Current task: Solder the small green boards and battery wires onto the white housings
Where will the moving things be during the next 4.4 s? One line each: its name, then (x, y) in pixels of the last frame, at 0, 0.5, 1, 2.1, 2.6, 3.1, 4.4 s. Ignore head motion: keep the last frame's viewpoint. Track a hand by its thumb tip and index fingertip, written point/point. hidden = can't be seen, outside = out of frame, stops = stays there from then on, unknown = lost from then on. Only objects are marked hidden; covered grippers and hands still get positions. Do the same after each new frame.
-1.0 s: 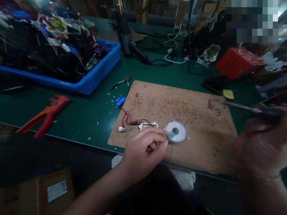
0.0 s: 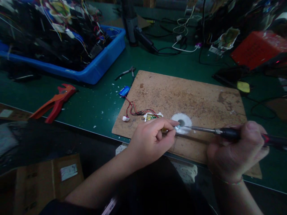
soldering iron with black and red handle: (231, 133) (225, 135) (222, 134) (222, 135) (224, 135) (222, 135) (232, 137)

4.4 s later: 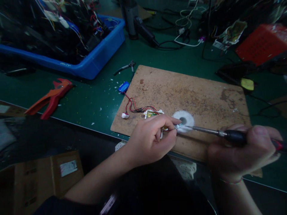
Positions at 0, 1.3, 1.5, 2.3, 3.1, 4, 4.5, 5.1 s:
soldering iron with black and red handle: (237, 137) (240, 122) (222, 103) (207, 105) (202, 107) (200, 107) (201, 107) (194, 96)
white housing with circuit board and wired blue battery: (153, 115) (153, 115) (153, 115) (154, 126) (155, 125) (155, 125) (155, 125) (150, 124)
left hand: (172, 132)/(171, 138) (144, 143)/(151, 141) (146, 125)/(152, 123) (149, 115)/(152, 116) (150, 113)/(152, 117) (151, 113)/(152, 116) (150, 114)/(152, 116) (136, 128)/(137, 133)
right hand: (250, 130)/(243, 138) (270, 112)/(247, 122) (242, 96)/(223, 100) (209, 96)/(203, 106) (206, 97)/(200, 105) (205, 97)/(199, 105) (207, 97)/(200, 104) (202, 84)/(199, 91)

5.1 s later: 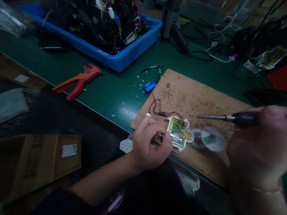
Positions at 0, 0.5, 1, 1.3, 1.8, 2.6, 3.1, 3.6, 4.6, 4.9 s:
soldering iron with black and red handle: (248, 118) (226, 120) (223, 122) (221, 123) (220, 123) (220, 123) (224, 121) (223, 123) (222, 123) (224, 122)
right hand: (267, 109)/(256, 114) (233, 113)/(231, 113) (227, 117)/(226, 115) (226, 117)/(224, 115) (224, 116)/(224, 115) (223, 116)/(223, 115) (232, 115)/(229, 115) (229, 116)/(228, 117) (226, 116)/(226, 117) (231, 116)/(229, 116)

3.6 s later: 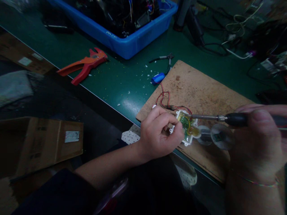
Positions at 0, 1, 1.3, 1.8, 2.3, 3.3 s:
soldering iron with black and red handle: (242, 119) (240, 120) (244, 118) (244, 121) (238, 124) (237, 123)
right hand: (251, 112)/(249, 114) (248, 112)/(246, 114) (254, 112)/(250, 112) (253, 116)/(250, 117) (240, 119)/(242, 118) (242, 116)/(242, 118)

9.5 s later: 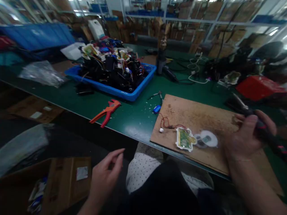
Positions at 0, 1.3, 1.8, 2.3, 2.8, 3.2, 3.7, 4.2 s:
soldering iron with black and red handle: (260, 125) hidden hidden hidden (256, 139) (259, 140) (256, 147) (254, 154)
left hand: (121, 156)/(122, 151) (173, 139)/(173, 136) (183, 136)/(180, 132) (187, 134)/(188, 134) (192, 134)/(190, 134) (191, 135)/(189, 134) (192, 136)/(192, 135) (195, 134)/(195, 135)

